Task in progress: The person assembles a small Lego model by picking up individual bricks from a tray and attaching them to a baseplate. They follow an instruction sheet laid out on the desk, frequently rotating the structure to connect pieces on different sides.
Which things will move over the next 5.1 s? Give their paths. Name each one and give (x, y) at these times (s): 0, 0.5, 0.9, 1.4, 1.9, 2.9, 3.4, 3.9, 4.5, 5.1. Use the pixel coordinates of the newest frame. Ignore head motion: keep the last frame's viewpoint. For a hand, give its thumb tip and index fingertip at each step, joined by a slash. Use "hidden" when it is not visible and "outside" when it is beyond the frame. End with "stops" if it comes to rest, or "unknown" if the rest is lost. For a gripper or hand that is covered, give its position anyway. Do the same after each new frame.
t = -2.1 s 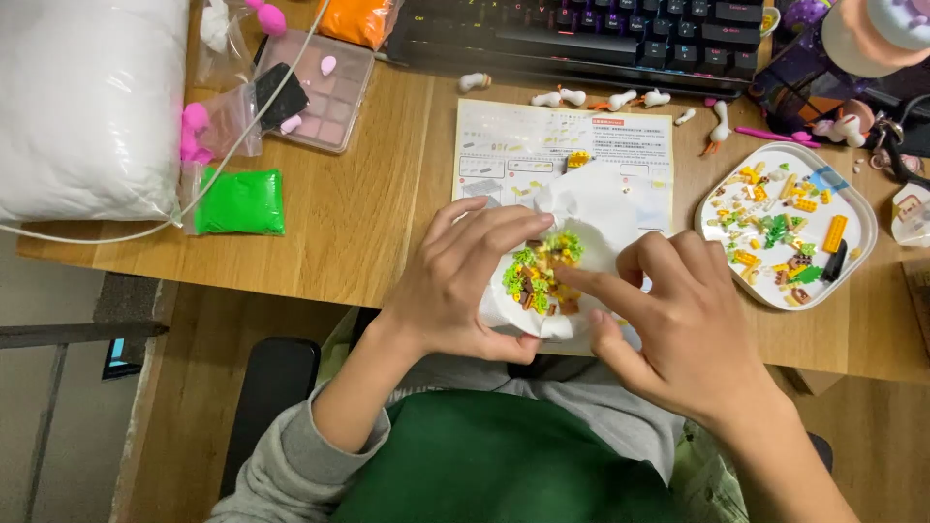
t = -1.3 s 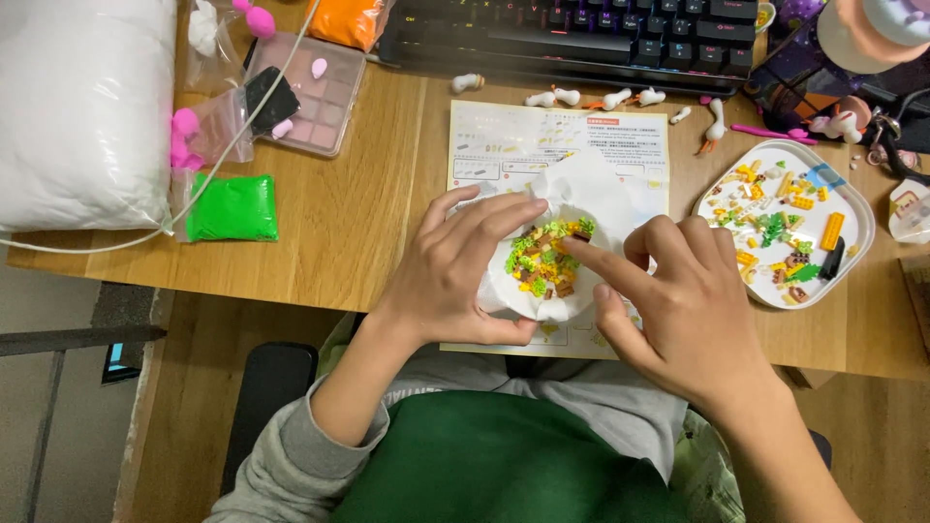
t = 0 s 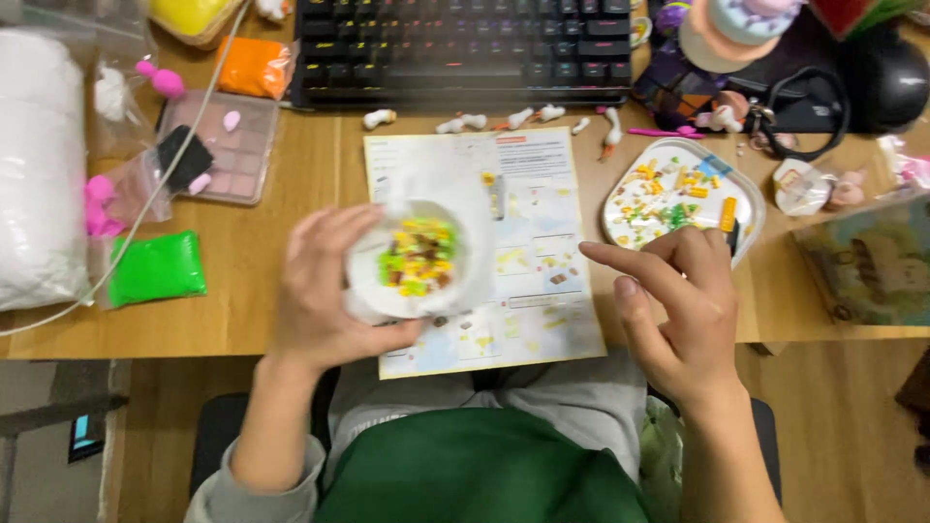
tissue-lined bowl of small bricks: (418, 257) (302, 221) stops
white tray of bricks: (683, 200) (683, 200) (683, 200) (683, 200) (683, 200) (684, 223) (687, 236) stops
black pen cap: (732, 237) (732, 237) (732, 237) (732, 237) (732, 237) (732, 237) (732, 237) (722, 272) (716, 261) (738, 242)
left hand: (428, 323)/(372, 220) (336, 261)/(255, 193) (337, 267)/(262, 191) (341, 266)/(270, 192) (387, 260)/(306, 161) (609, 277)/(613, 250) (604, 267)/(607, 246) (603, 258)/(607, 245) stops
right hand: (627, 278)/(592, 246) (766, 241)/(742, 221) (763, 216)/(744, 197) (794, 221)/(761, 195) (788, 259)/(760, 241) (812, 238)/(783, 206) (802, 253)/(766, 239) (732, 286)/(742, 261) (717, 276)/(729, 250) (769, 247)/(763, 251)

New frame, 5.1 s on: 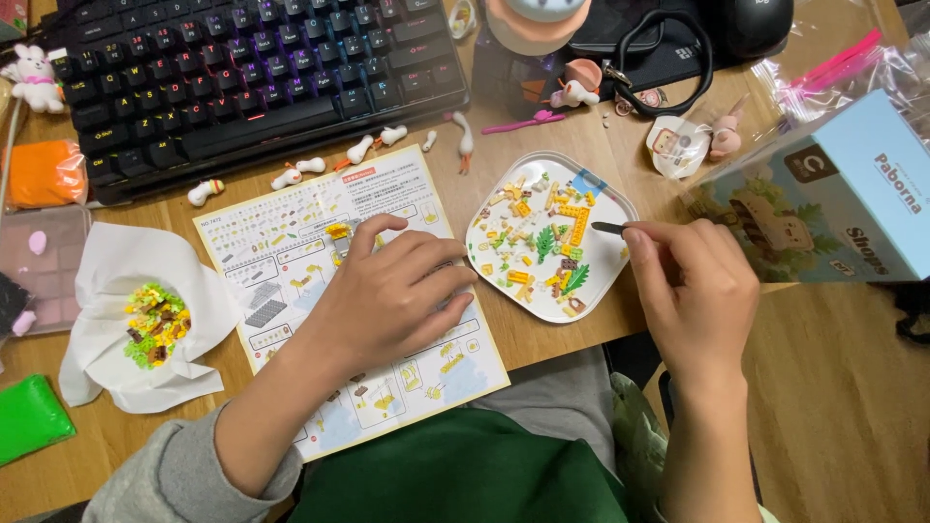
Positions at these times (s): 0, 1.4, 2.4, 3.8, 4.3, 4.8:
black pen cap: (610, 228) (584, 225) stops
small yellow brick: hidden (566, 248) (568, 242) (417, 246) stops
left hand: (469, 291)/(467, 282) (466, 289)/(464, 284) (312, 252)/(299, 246) (315, 246)/(311, 238) (329, 266)/(310, 227) (349, 286)/(334, 214)
right hand: (636, 232)/(633, 236) (585, 254)/(581, 246) (579, 255)/(580, 241) (418, 255)/(429, 245) (482, 260)/(479, 252) (470, 271)/(476, 262)

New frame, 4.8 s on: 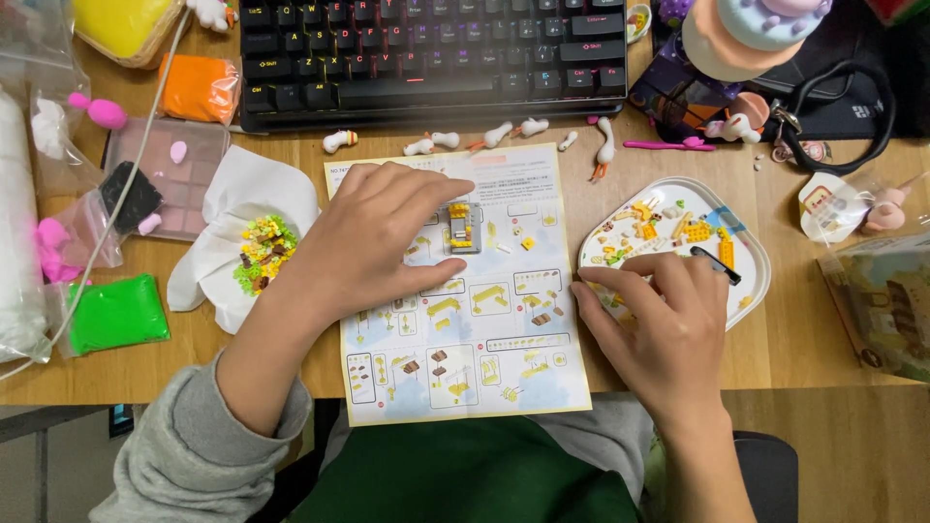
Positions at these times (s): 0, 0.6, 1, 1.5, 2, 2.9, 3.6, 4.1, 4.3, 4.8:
left hand: (458, 264)/(465, 191) (458, 265)/(466, 197) (468, 276)/(468, 191) (464, 263)/(464, 193) (464, 260)/(464, 192) (466, 259)/(466, 190) (549, 387)/(564, 288) (536, 317)/(593, 287) (503, 303)/(580, 288) (496, 294)/(570, 278)
right hand: (581, 281)/(590, 273) (598, 276)/(599, 268) (644, 276)/(645, 258) (651, 281)/(655, 255) (652, 271)/(653, 260) (707, 282)/(708, 259) (705, 294)/(710, 268) (627, 238)/(631, 235) (628, 235)/(638, 231) (664, 275)/(665, 260)

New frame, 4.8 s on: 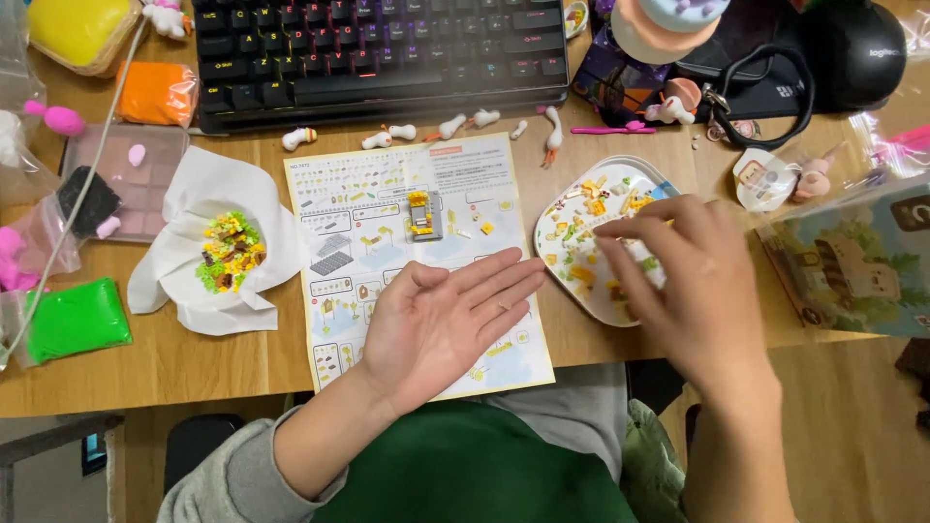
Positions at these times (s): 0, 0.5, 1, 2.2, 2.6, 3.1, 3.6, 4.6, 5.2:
tiny cream brick: (500, 305) (501, 306) (502, 306) (507, 311) (493, 309) (446, 278) hidden hidden hidden
left hand: (448, 271)/(519, 254) (449, 270)/(522, 255) (454, 272)/(526, 258) (455, 276)/(528, 264) (440, 275)/(515, 262) (389, 260)/(456, 226) (422, 291)/(467, 226) (397, 259)/(386, 178) (385, 268)/(374, 187)
right hand: (605, 244)/(605, 230) (588, 254)/(602, 247) (592, 253)/(598, 243) (603, 299)/(607, 279) (532, 287)/(539, 280) (494, 303)/(480, 279) (519, 308)/(500, 286) (453, 202)/(465, 195) (477, 187)/(494, 185)

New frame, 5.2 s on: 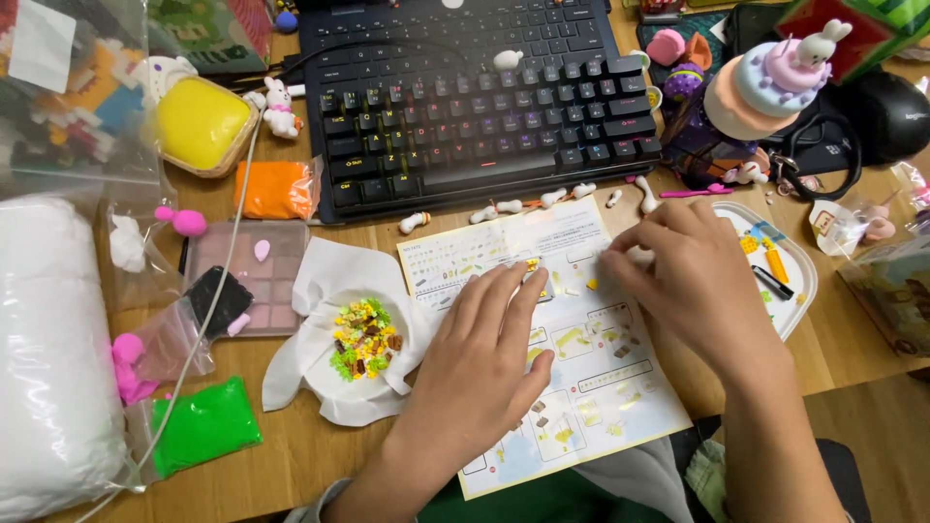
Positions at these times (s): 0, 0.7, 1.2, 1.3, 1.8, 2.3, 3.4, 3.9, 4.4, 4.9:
left hand: (548, 349)/(543, 274) (537, 329)/(541, 271) (544, 327)/(538, 240) (545, 325)/(536, 236) (548, 325)/(536, 236) (538, 326)/(531, 255) (428, 270)/(434, 206) (429, 269)/(438, 205) (429, 269)/(440, 206) (415, 262)/(437, 206)
right hand: (606, 260)/(618, 256) (612, 287)/(610, 278) (613, 290)/(605, 279) (611, 291)/(603, 283) (609, 283)/(604, 272) (603, 285)/(600, 267) stops

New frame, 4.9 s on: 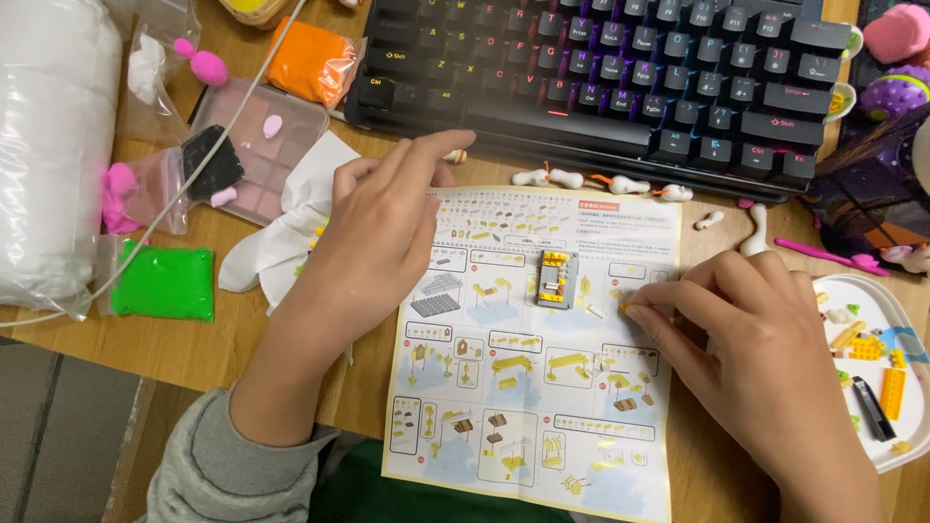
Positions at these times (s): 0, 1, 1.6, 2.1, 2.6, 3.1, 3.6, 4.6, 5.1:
small yellow brick: (623, 305) (624, 306) (626, 305) (626, 312) (629, 313) (628, 318) (622, 446) (701, 344) (657, 263)
left hand: (419, 202)/(469, 144) (380, 214)/(450, 130) (389, 184)/(446, 121) (433, 256)/(488, 208) (476, 326)/(531, 298) (476, 353)/(523, 323) (595, 466)/(616, 433) (535, 324)/(546, 301) (535, 309)/(549, 248)
right hand: (635, 315)/(640, 299) (639, 315)/(638, 298) (638, 317)/(633, 298) (644, 324)/(636, 311) (633, 315)/(647, 323) (631, 325)/(637, 318) (622, 432)/(648, 442) (705, 348)/(720, 343) (662, 272)/(665, 260)

